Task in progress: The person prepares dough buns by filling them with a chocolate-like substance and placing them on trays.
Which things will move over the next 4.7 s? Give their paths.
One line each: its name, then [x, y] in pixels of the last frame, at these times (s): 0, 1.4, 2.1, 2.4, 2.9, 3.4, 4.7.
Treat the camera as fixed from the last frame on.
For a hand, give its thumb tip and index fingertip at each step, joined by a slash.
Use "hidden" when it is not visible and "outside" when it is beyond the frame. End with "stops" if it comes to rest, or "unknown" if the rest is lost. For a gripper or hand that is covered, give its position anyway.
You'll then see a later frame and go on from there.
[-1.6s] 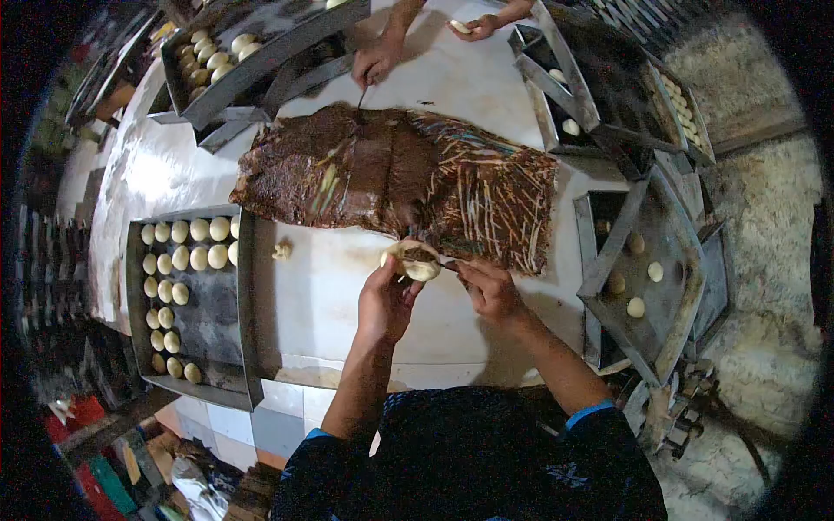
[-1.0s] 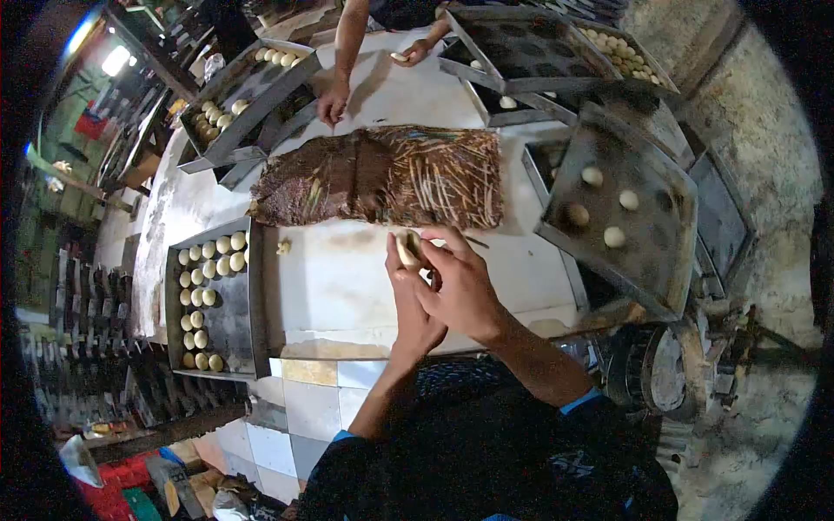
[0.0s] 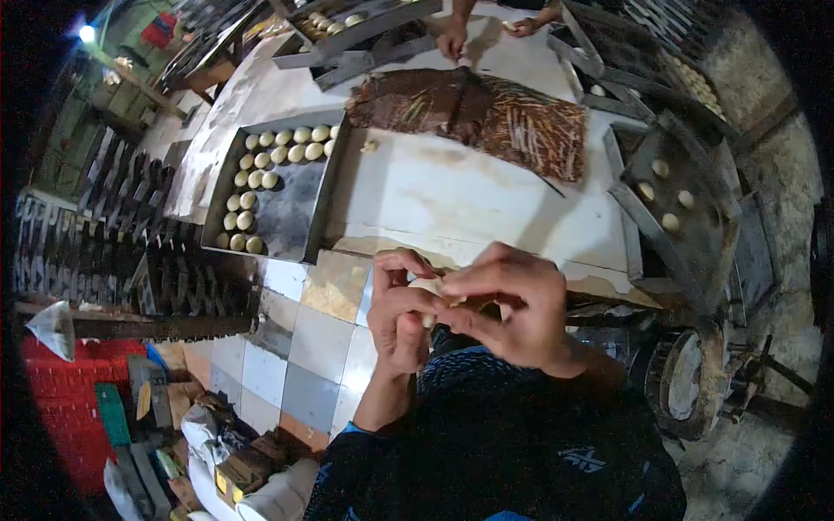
dough ball: [427, 296] [700, 230] [706, 234] stops
dough ball: [314, 151] hidden [312, 135] [505, 202] [619, 276] [508, 197] [470, 135]
thin metal spreading knife: [549, 184] [549, 184] [549, 184] [549, 184] [549, 184] [549, 184] [510, 156]
left hand: [404, 323]/[428, 297] [590, 214]/[584, 198] [322, 129]/[314, 136] [512, 216]/[497, 168] [640, 284]/[633, 259] [492, 191]/[504, 196] [452, 126]/[469, 131]
right hand: [442, 321]/[449, 285] [692, 237]/[704, 222] [578, 198]/[581, 191] [508, 216]/[502, 200] [625, 267]/[625, 259] [550, 181]/[547, 173] [531, 168]/[526, 155]

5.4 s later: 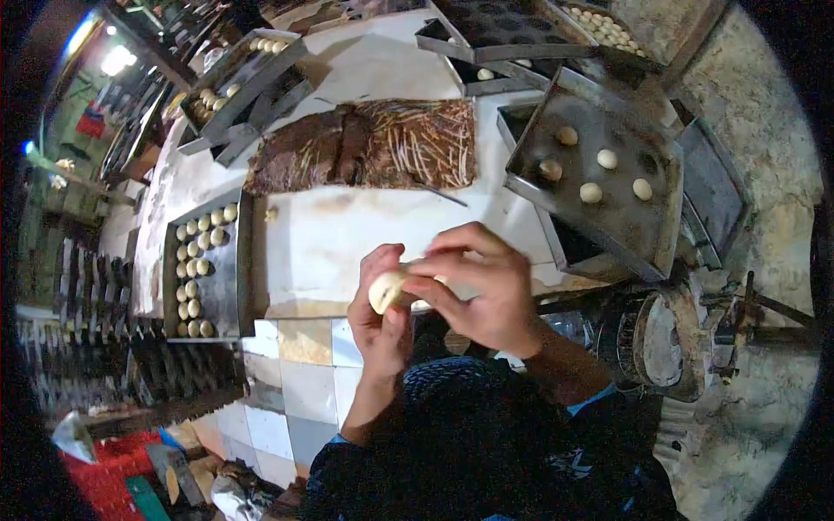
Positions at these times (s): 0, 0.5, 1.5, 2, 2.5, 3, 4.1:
dough ball: [391, 290] [333, 336] [542, 262] [630, 225] stops
dough ball: hidden hidden hidden hidden [234, 232] [322, 251] [309, 191]
left hand: [394, 310]/[389, 253] [339, 347]/[337, 310] [558, 272]/[556, 259] [503, 237]/[495, 224] [243, 228]/[241, 237] [364, 283]/[312, 212] [324, 209]/[347, 207]
right hand: [420, 284]/[423, 258] [345, 365]/[337, 330] [559, 251]/[561, 230] [625, 228]/[633, 206] [444, 223]/[452, 214] [361, 266]/[358, 236] [444, 199]/[442, 186]

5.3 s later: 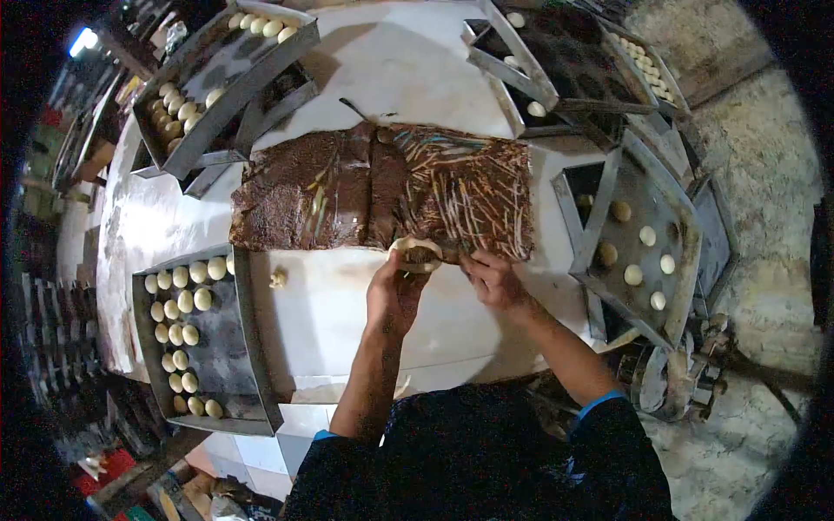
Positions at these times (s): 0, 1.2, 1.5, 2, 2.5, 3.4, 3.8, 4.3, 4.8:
dough ball: [417, 255] [458, 452] [383, 486] [470, 434] [594, 293] hidden hidden [628, 178] [628, 178]
dough ball: [214, 409] [214, 409] [214, 409] [214, 409] [214, 409] [211, 409] [269, 405] [567, 429] [492, 356]
thin metal spreading knife: [451, 260] [505, 274] stops
left hand: [392, 252]/[412, 241] [510, 502]/[485, 500] outside [574, 496]/[558, 434] [640, 310]/[633, 292] [209, 416]/[204, 423] [285, 426]/[262, 425] [581, 455]/[581, 441] [510, 371]/[511, 366]
right hand: [472, 270]/[462, 263] outside outside [548, 475]/[551, 476] [663, 303]/[654, 288] [589, 270]/[587, 259] [441, 415]/[434, 396] [594, 460]/[597, 442] [527, 354]/[518, 341]

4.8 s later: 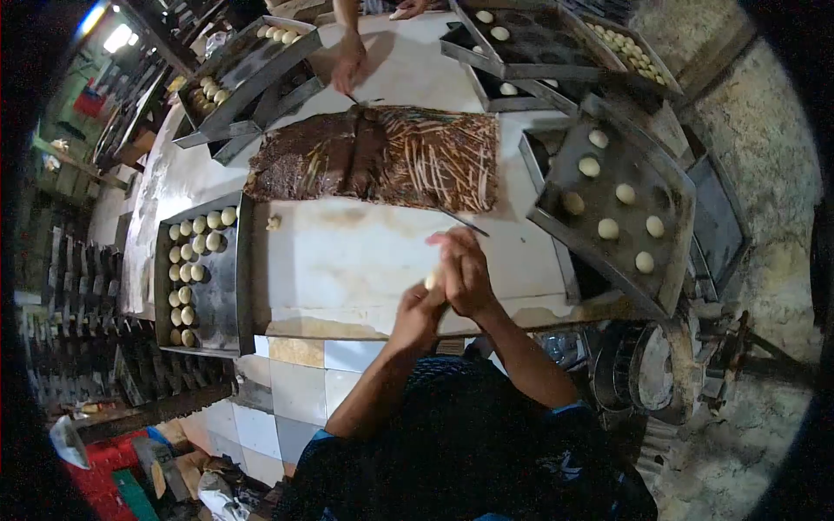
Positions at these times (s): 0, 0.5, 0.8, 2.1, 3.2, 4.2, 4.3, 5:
dough ball: [433, 280] [324, 229] [315, 221] [427, 300] [368, 296] [633, 166] stops
thin metal spreading knife: [465, 223] [443, 205] [389, 175] [467, 219] stops
left hand: [440, 284]/[449, 289] [304, 225]/[317, 211] [298, 217]/[308, 205] [436, 324]/[412, 264] [411, 319]/[359, 215] [494, 221]/[486, 204] [462, 237]/[454, 223] [201, 254]/[196, 260]
right hand: [445, 252]/[439, 244] [445, 211]/[438, 196] [399, 179]/[389, 166] [460, 320]/[466, 300] [389, 318]/[389, 287] [631, 171]/[633, 153] [637, 159]/[639, 141] [398, 248]/[403, 235]

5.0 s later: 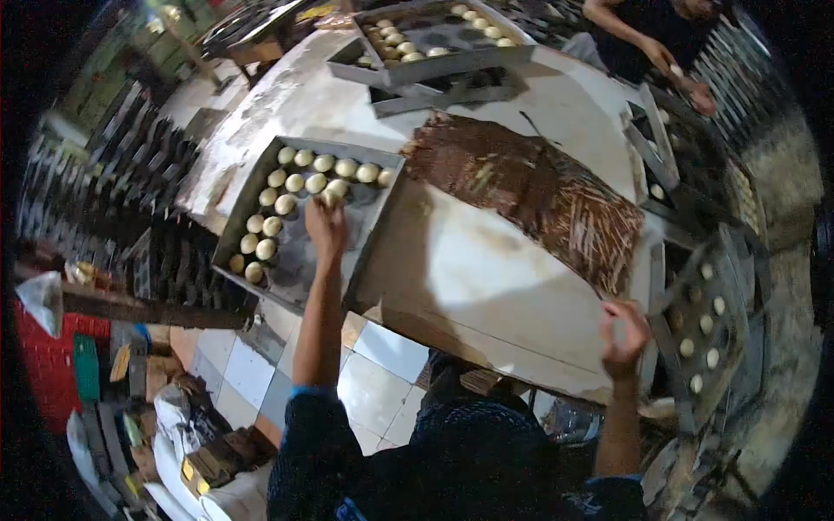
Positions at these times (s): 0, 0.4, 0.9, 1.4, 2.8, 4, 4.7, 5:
dough ball: [335, 191] [608, 376] [611, 359] [499, 285] [585, 288] [485, 417] [638, 349] [689, 335]
left hand: [338, 201]/[326, 204] [611, 403]/[610, 345] [633, 368]/[629, 358] [489, 282]/[498, 276] [582, 282]/[590, 269] [496, 429]/[485, 367] [638, 343]/[643, 320] [698, 339]/[681, 312]
right hand: [606, 319]/[606, 307] [617, 401]/[633, 375] [641, 344]/[631, 345] [594, 290]/[597, 276] [606, 296]/[603, 287] [509, 434]/[514, 424] [660, 353]/[665, 332] [691, 356]/[709, 331]

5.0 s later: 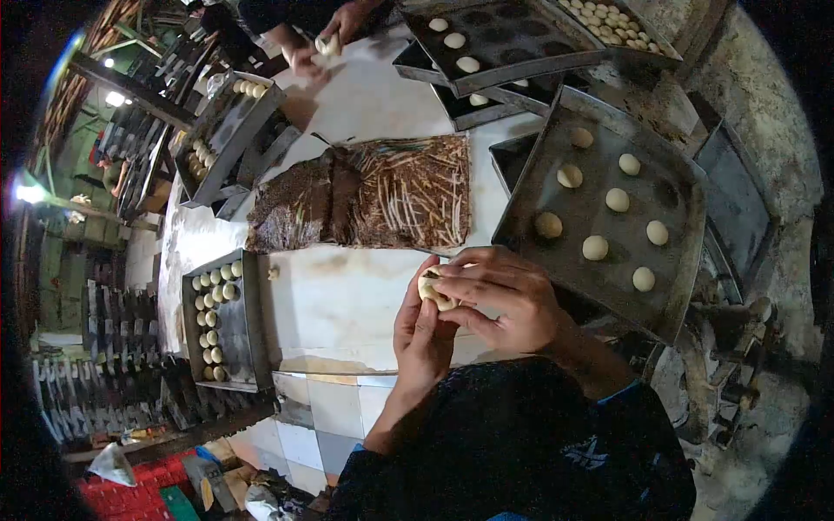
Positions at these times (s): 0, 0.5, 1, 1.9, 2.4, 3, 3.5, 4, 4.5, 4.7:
dough ball: [437, 289] [377, 324] [263, 387] [558, 272] [667, 189] hidden hidden hidden hidden hidden
left hand: [426, 299]/[432, 259] [373, 334]/[389, 289] [275, 398]/[269, 377] [563, 263]/[556, 254] [546, 248]/[538, 217] [307, 433]/[300, 424] [242, 462]/[242, 460] [207, 434]/[211, 433] [188, 407]/[191, 410] [192, 411]/[195, 416]
right hand: [447, 319]/[439, 278] [397, 351]/[388, 324] [280, 404]/[271, 395] [568, 280]/[569, 246] [659, 190]/[667, 177] [319, 342]/[315, 322] [205, 412]/[202, 408] [144, 392]/[144, 390] [142, 374]/[141, 373] [147, 375]/[146, 374]

